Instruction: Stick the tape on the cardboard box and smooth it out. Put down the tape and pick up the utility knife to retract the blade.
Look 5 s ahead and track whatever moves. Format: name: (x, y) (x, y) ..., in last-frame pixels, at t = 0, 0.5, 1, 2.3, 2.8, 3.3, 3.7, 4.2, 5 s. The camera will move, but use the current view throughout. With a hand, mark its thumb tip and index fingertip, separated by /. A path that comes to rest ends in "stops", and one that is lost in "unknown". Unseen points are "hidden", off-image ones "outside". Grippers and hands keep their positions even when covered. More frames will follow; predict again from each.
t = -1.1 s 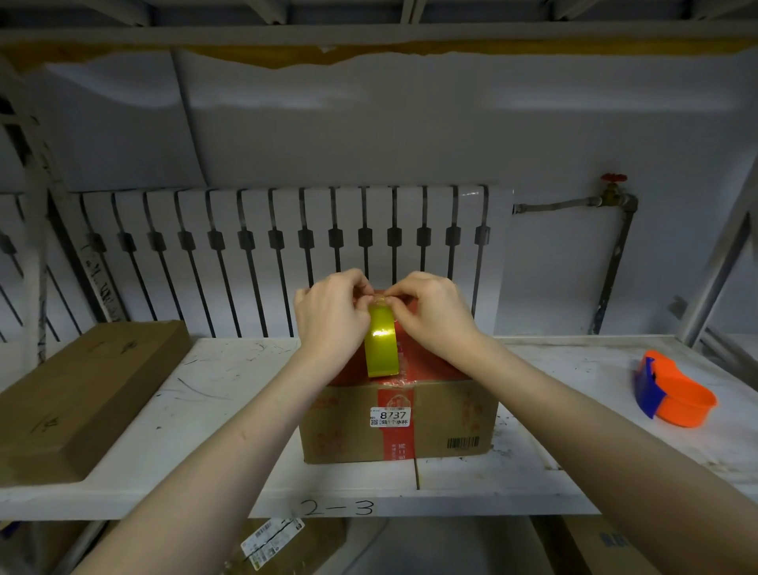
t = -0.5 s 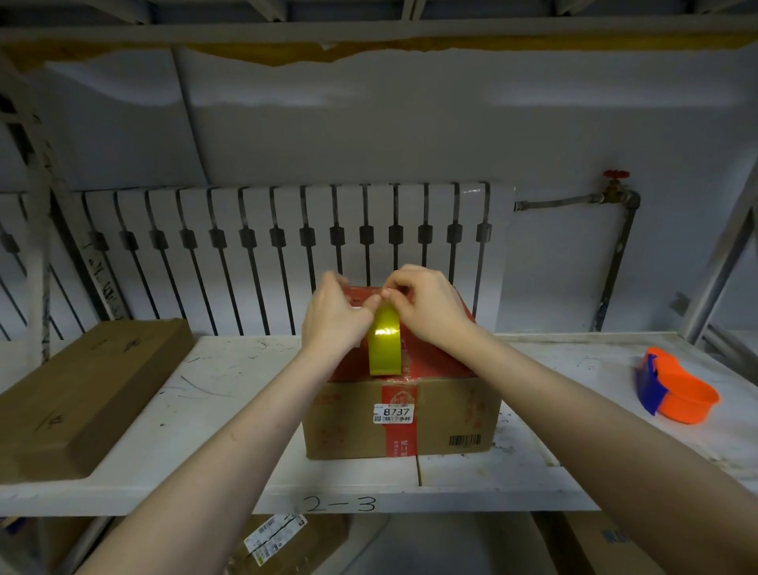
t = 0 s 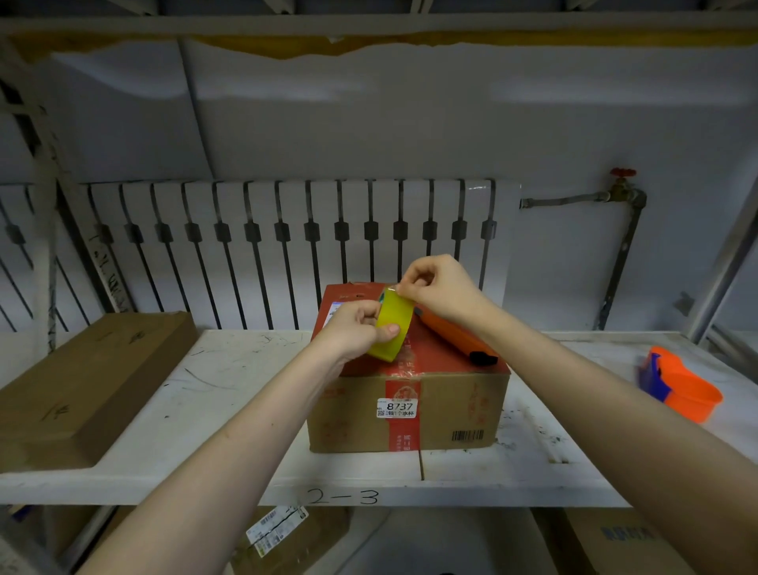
yellow tape roll: (392, 325) (439, 317) (541, 348) (603, 384) (608, 394) stops
orange utility knife: (456, 337) (456, 337) hidden (484, 343) (453, 327) (428, 335) (435, 350) (435, 356) (436, 350)
left hand: (399, 328)/(402, 321) (434, 327)/(440, 314) (518, 349)/(524, 334) (468, 327)/(469, 319) (426, 326)/(426, 316) (397, 293)/(431, 315) (408, 296)/(443, 302) (409, 302)/(445, 306) (408, 297)/(443, 300)
right hand: (395, 286)/(402, 293) (470, 247)/(451, 258) (536, 282)/(519, 291) (595, 402)/(591, 394) (448, 342)/(461, 331) (435, 326)/(407, 343) (429, 322)/(411, 354) (425, 339)/(411, 362) (430, 351)/(413, 365)

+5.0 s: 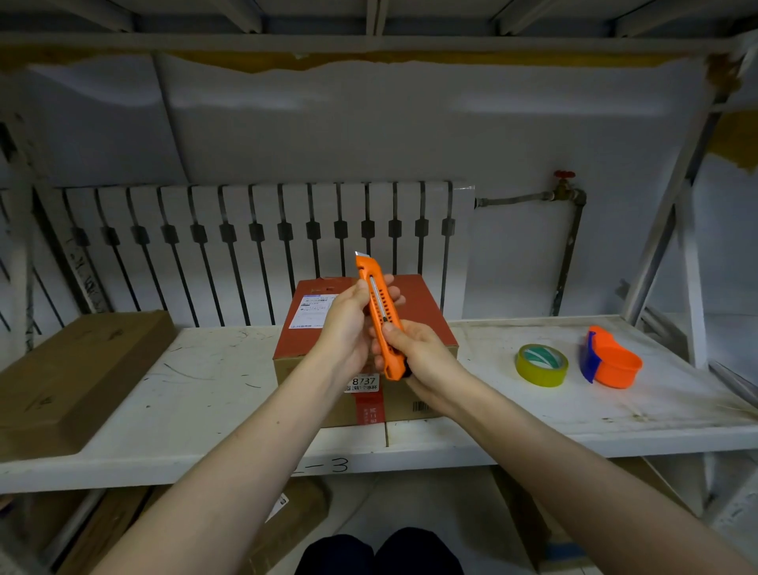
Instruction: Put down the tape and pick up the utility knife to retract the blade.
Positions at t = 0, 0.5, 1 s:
orange utility knife: (381, 317) (384, 314) (487, 324)
left hand: (363, 279)/(393, 281) (367, 280)/(396, 280) (431, 322)/(428, 307)
right hand: (381, 322)/(366, 334) (388, 324)/(382, 331) (489, 347)/(494, 348)

